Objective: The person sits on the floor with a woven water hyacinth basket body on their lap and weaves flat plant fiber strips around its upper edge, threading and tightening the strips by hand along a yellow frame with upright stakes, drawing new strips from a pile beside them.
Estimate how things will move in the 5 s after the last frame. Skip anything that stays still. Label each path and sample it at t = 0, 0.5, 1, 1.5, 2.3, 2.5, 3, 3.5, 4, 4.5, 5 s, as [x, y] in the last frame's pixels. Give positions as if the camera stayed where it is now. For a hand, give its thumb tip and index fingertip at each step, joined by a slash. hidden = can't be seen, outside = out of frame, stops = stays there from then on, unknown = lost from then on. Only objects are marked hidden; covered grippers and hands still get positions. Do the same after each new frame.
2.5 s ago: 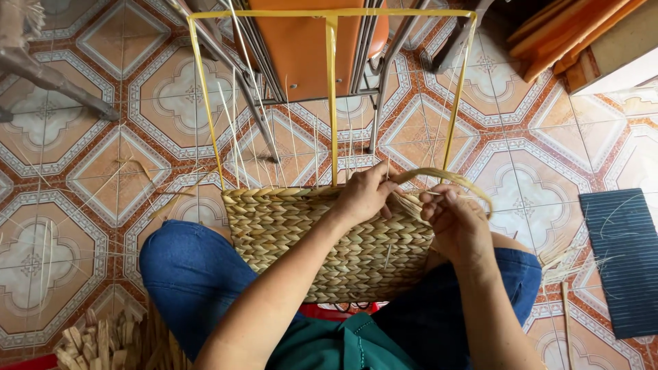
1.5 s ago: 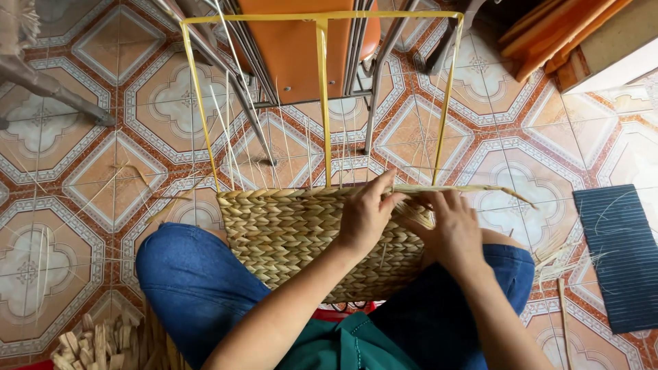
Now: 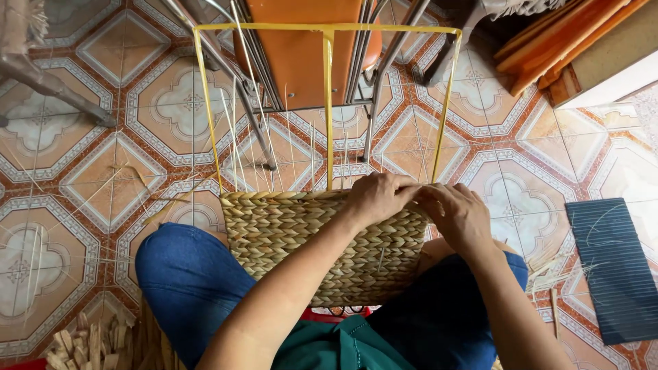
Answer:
flat plant fiber strip: [414, 186] [422, 196] [471, 158] [463, 151] [437, 195] [438, 196] [503, 171] [438, 155] [460, 138] [470, 146] [524, 180]
flat plant fiber strip: hidden [418, 207] [418, 203] [418, 199] [436, 212] [427, 211] [445, 201] [435, 197] [445, 200] [450, 205] [450, 205]
left hand: [418, 190]/[414, 189] [414, 195]/[406, 178] [409, 184]/[404, 184] [407, 182]/[407, 178] [405, 178]/[400, 177] [413, 189]/[412, 177] [432, 192]/[423, 193] [423, 186]/[418, 187] [417, 184]/[416, 183] [420, 181]/[414, 175] [407, 169]/[402, 168]
right hand: [420, 205]/[425, 192] [429, 220]/[436, 211] [426, 191]/[426, 187] [456, 182]/[441, 182] [452, 193]/[458, 186] [430, 218]/[441, 208] [445, 183]/[454, 176] [439, 175]/[440, 166] [450, 167]/[443, 152] [454, 169]/[450, 165] [492, 179]/[489, 181]

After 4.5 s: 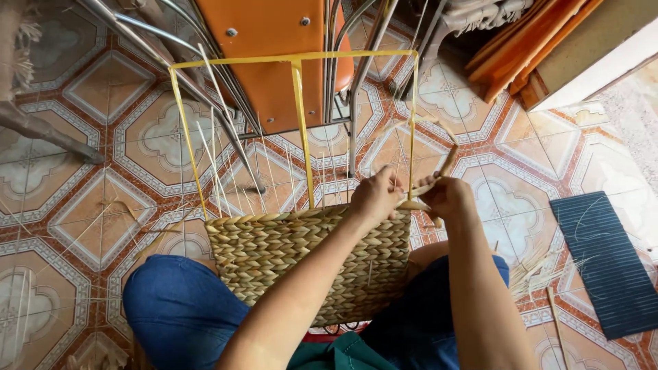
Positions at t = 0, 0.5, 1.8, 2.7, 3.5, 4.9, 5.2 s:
flat plant fiber strip: [451, 154] [506, 183] [391, 131] [409, 141] [389, 141] [314, 159] [321, 159]
flat plant fiber strip: [424, 209] [424, 209] hidden [384, 197] [387, 246] [346, 208] [355, 177]
left hand: [403, 191]/[397, 185] [389, 181]/[385, 180] [402, 196]/[400, 196] [388, 221]/[394, 217] [392, 196]/[391, 198] [399, 229]/[388, 191] [362, 205]/[360, 210]
right hand: [438, 177]/[434, 173] [476, 184]/[472, 186] [411, 197]/[414, 189] [418, 211]/[421, 190] [410, 194]/[410, 190] [422, 185]/[417, 179] [394, 209]/[390, 190]

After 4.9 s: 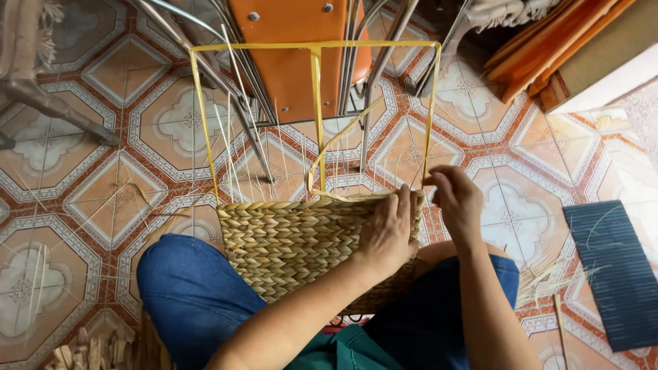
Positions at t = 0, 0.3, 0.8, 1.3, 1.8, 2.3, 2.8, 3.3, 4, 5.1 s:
flat plant fiber strip: [325, 149] [331, 149] [369, 253] [377, 248] [381, 267] [297, 237] [344, 210] [343, 110] [270, 236] [259, 207]
flat plant fiber strip: [355, 197] [365, 167] [380, 121] [364, 182] [382, 212] [323, 193] [323, 193] [312, 193] [388, 117] [290, 182]
left hand: [406, 221]/[397, 183] [370, 196]/[368, 201] [398, 189]/[394, 195] [373, 195]/[364, 188] [384, 219]/[374, 216] [399, 256]/[383, 190] [337, 216]/[331, 221] [382, 192]/[385, 194] [374, 189]/[389, 165] [367, 197]/[358, 190]
right hand: [432, 179]/[427, 173] [402, 202]/[399, 182] [412, 187]/[411, 181] [404, 186]/[400, 180] [404, 182]/[405, 185] [407, 164]/[406, 168] [395, 205]/[393, 181] [401, 186]/[402, 182] [391, 185]/[390, 184] [379, 200]/[377, 186]

